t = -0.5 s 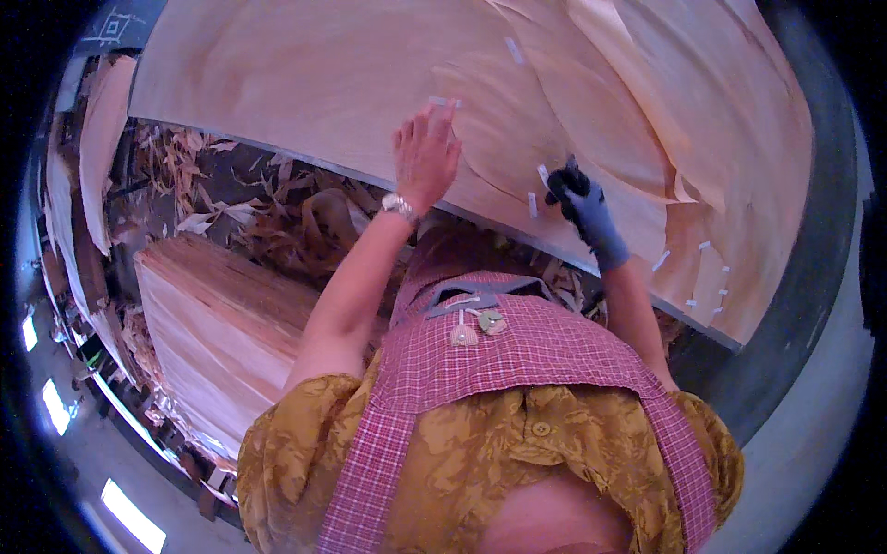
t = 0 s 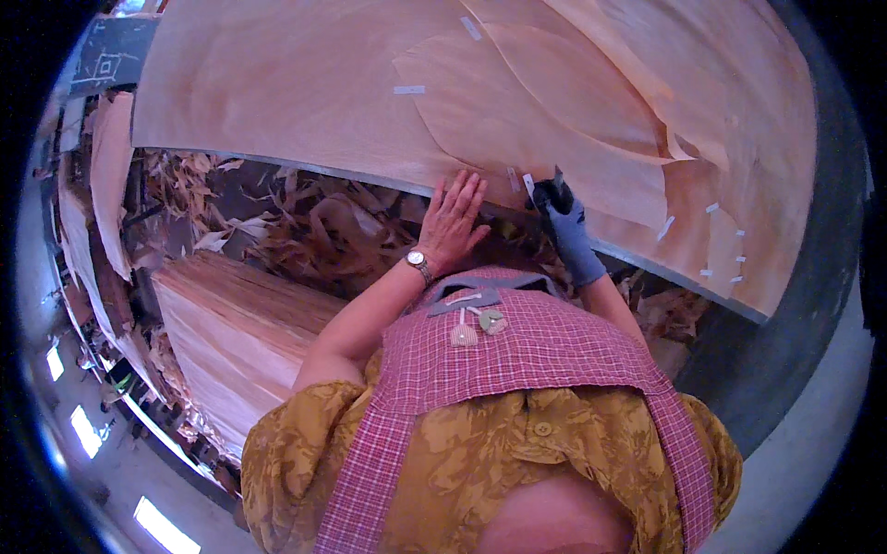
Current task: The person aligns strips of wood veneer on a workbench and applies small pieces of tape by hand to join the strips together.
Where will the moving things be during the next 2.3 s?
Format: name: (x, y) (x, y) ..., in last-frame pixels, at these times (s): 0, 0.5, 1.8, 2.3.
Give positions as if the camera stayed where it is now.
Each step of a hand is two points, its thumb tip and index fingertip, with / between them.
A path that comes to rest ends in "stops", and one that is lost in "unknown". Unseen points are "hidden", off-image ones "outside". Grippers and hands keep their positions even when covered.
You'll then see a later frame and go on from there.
small dark knife: (559, 180) (567, 188) (543, 175) (618, 203)
large patched wood veneer sheet: (471, 97) (471, 97) (471, 97) (511, 79)
left hand: (485, 229)/(484, 183) (516, 214)/(538, 194) (471, 84)/(450, 51) (447, 107)/(429, 69)
right hand: (538, 197)/(536, 189) (550, 202)/(553, 193) (540, 197)/(549, 168) (617, 212)/(633, 189)

